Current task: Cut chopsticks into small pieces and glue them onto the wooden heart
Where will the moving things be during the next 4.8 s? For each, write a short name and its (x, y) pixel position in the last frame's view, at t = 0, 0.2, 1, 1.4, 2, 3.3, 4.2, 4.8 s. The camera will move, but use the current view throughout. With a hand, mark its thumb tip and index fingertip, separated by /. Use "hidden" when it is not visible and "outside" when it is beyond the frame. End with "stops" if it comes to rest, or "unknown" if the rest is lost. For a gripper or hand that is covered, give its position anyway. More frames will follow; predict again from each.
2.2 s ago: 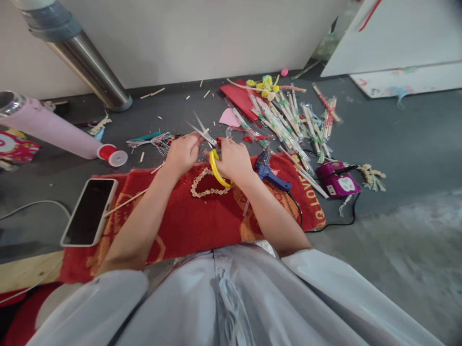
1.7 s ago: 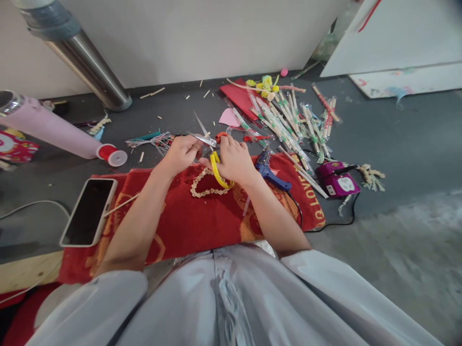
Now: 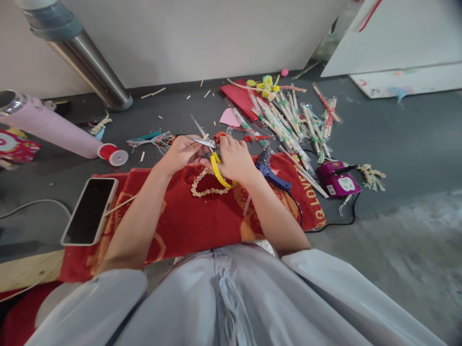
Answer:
wooden chopstick: (203, 140) (202, 140) (196, 137) (194, 136) (192, 134) (192, 130) (199, 140) (203, 138)
left hand: (208, 141)/(206, 154) (207, 141)/(204, 155) (201, 148)/(203, 149) (192, 139)/(195, 142) (189, 140)/(193, 141) (192, 135)/(197, 135) (198, 143)/(200, 144) (201, 140)/(205, 146)
right hand: (200, 154)/(218, 146) (203, 152)/(218, 146) (203, 147)/(217, 152) (207, 145)/(223, 152) (208, 146)/(226, 145) (207, 149)/(226, 146) (206, 150)/(221, 147) (204, 151)/(220, 146)

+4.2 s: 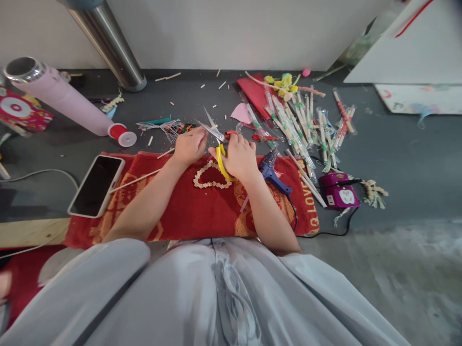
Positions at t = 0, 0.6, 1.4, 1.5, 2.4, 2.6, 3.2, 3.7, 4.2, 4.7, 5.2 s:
left hand: (206, 135)/(208, 136) (210, 132)/(212, 138) (220, 129)/(211, 141) (220, 129)/(210, 141) (215, 130)/(210, 140) (213, 129)/(212, 135) (207, 130)/(208, 136) (208, 132)/(208, 139) (206, 131)/(207, 137) (206, 135)/(205, 142) (206, 138)/(205, 145)

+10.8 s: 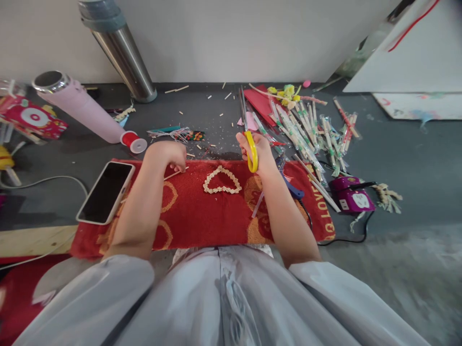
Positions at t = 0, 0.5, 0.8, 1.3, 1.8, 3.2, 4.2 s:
yellow and red handled scissors: (247, 130) (233, 135) (231, 139) (230, 138) (231, 138) (227, 143) (231, 140)
wooden chopstick: (170, 177) (194, 128) (213, 122) (223, 123) (223, 123) (219, 127) (226, 127)
left hand: (182, 170)/(178, 169) (201, 122)/(203, 131) (217, 120)/(217, 130) (224, 124)/(217, 137) (219, 127)/(219, 137) (219, 130)/(216, 141) (225, 127)/(219, 142)
right hand: (233, 130)/(244, 141) (223, 145)/(237, 146) (221, 148)/(235, 148) (219, 146)/(235, 148) (220, 147)/(235, 147) (219, 149)/(235, 153) (219, 151)/(235, 145)

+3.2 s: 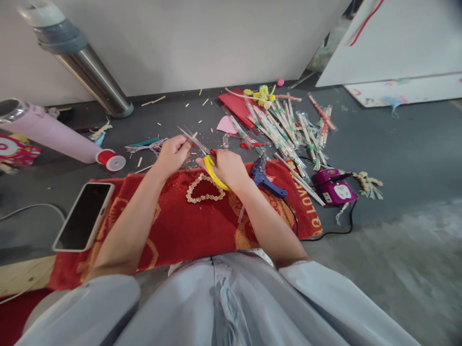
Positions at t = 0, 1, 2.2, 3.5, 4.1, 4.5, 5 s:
left hand: (193, 141)/(193, 152) (197, 138)/(195, 153) (195, 142)/(196, 142) (194, 146)/(198, 146) (192, 148)/(196, 157) stops

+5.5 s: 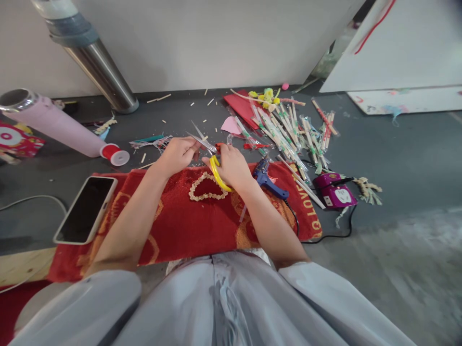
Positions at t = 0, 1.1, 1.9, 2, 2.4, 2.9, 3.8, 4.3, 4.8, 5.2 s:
left hand: (198, 145)/(200, 156) (199, 144)/(198, 155) (198, 145)/(195, 155) (199, 144)/(196, 155) (203, 142)/(202, 154) (203, 141)/(202, 155) (202, 144)/(198, 157) (201, 144)/(197, 155) (200, 141)/(198, 150) (195, 140)/(201, 143)

